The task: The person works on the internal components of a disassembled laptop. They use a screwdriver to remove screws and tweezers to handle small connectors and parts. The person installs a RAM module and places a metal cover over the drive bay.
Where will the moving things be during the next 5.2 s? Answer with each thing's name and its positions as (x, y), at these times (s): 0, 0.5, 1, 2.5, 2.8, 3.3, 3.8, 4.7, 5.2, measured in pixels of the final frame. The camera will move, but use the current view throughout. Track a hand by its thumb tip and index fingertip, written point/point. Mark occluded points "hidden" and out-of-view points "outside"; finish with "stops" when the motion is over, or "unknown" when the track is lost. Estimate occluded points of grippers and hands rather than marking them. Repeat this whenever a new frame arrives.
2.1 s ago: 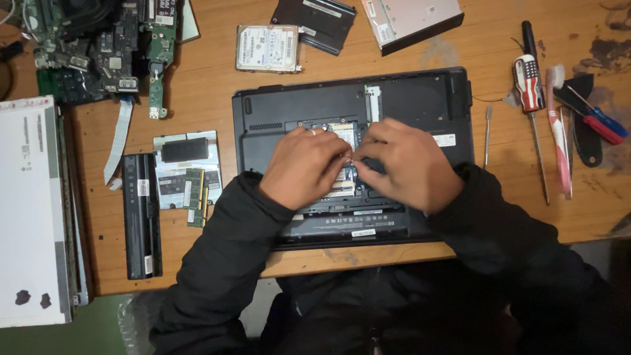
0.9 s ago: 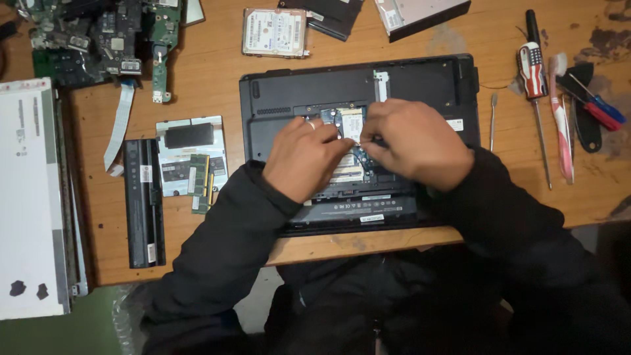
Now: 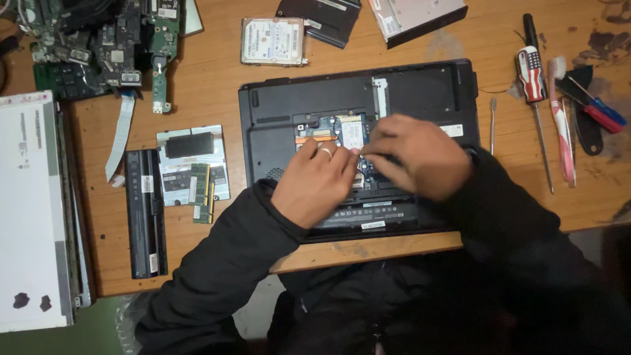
left hand: (342, 171)/(349, 148) (338, 168)/(341, 152) (332, 171)/(340, 158) (333, 174)/(338, 165) (331, 175)/(338, 166) (330, 175)/(338, 164) (332, 174)/(337, 167) (346, 168)/(344, 167) (343, 162)/(344, 156)
right hand: (373, 162)/(365, 151) (373, 170)/(360, 152) (376, 166)/(363, 153) (369, 160)/(362, 150) (365, 146)/(360, 138) (361, 147)/(361, 139) (361, 146)/(362, 142) stops

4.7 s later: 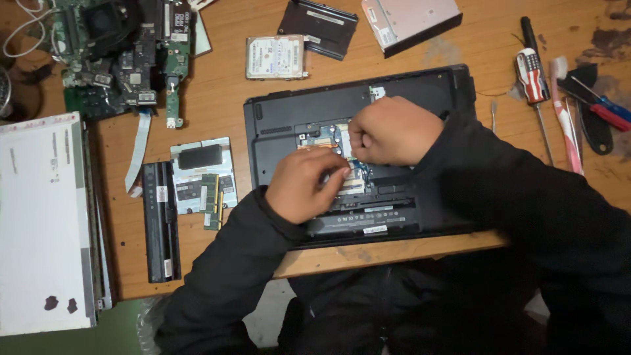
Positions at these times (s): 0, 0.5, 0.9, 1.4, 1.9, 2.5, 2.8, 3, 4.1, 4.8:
left hand: (345, 171)/(344, 171) (342, 165)/(343, 160) (342, 167)/(344, 160) (342, 168)/(344, 159) (341, 166)/(342, 159) (342, 164)/(345, 158) (342, 155)/(342, 149) (347, 154)/(344, 148) stops
right hand: (361, 154)/(363, 147) (362, 155)/(366, 148) (365, 156)/(365, 151) (361, 176)/(358, 165) (363, 174)/(358, 163) (360, 174)/(360, 161) stops

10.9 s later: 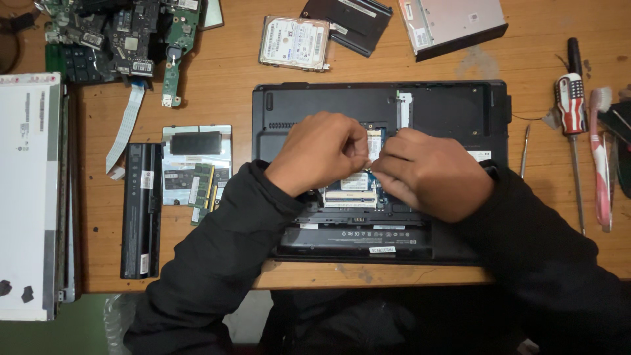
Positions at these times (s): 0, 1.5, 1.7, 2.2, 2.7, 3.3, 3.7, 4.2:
left hand: (361, 160)/(356, 160) (310, 184)/(314, 175) (311, 180)/(314, 175) (313, 170)/(316, 164) (310, 165)/(315, 159) (304, 182)/(313, 169) (317, 188)/(317, 181) (313, 185)/(315, 176)
right hand: (381, 179)/(380, 166) (350, 208)/(324, 188) (349, 208)/(323, 190) (338, 200)/(326, 192) (327, 191)/(325, 183) (326, 185)/(328, 174) (337, 192)/(339, 184) (331, 208)/(320, 197)

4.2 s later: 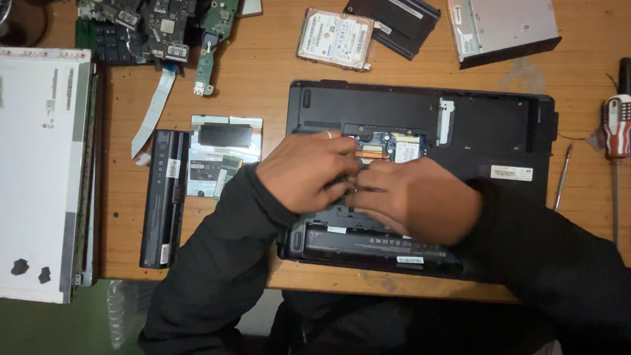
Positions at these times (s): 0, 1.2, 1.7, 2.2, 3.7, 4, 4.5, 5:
left hand: (344, 188)/(347, 179) (346, 187)/(340, 179) (346, 190)/(342, 183) (346, 191)/(342, 181) (348, 192)/(345, 182) (352, 171)/(352, 168) (344, 141)/(345, 136) (353, 147)/(353, 144)
right hand: (362, 214)/(351, 202) (366, 193)/(369, 187) (370, 208)/(358, 191) (375, 207)/(361, 186) (366, 236)/(362, 218) (375, 235)/(355, 213) (353, 195)/(353, 186) (349, 192)/(361, 177)

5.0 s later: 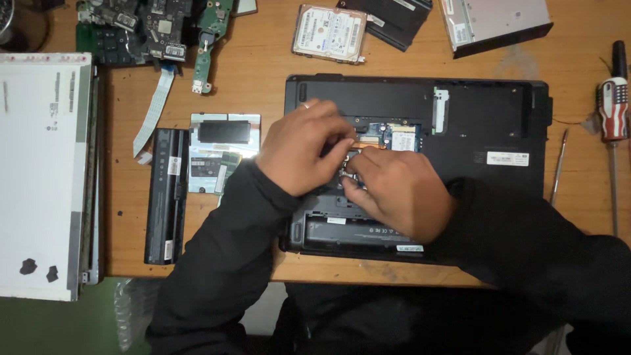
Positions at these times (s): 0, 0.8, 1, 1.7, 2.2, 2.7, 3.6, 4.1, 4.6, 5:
left hand: (348, 141)/(348, 138) (345, 142)/(344, 140) (345, 143)/(344, 142) (342, 151)/(343, 146) (343, 171)/(342, 165) (345, 170)/(340, 163) (347, 134)/(335, 130) (339, 129)/(328, 126) stops
right hand: (346, 186)/(357, 171) (348, 189)/(360, 177) (348, 189)/(361, 182) (359, 169)/(358, 161) (372, 166)/(368, 158) (370, 188)/(368, 180) outside outside outside (485, 186)/(486, 180)

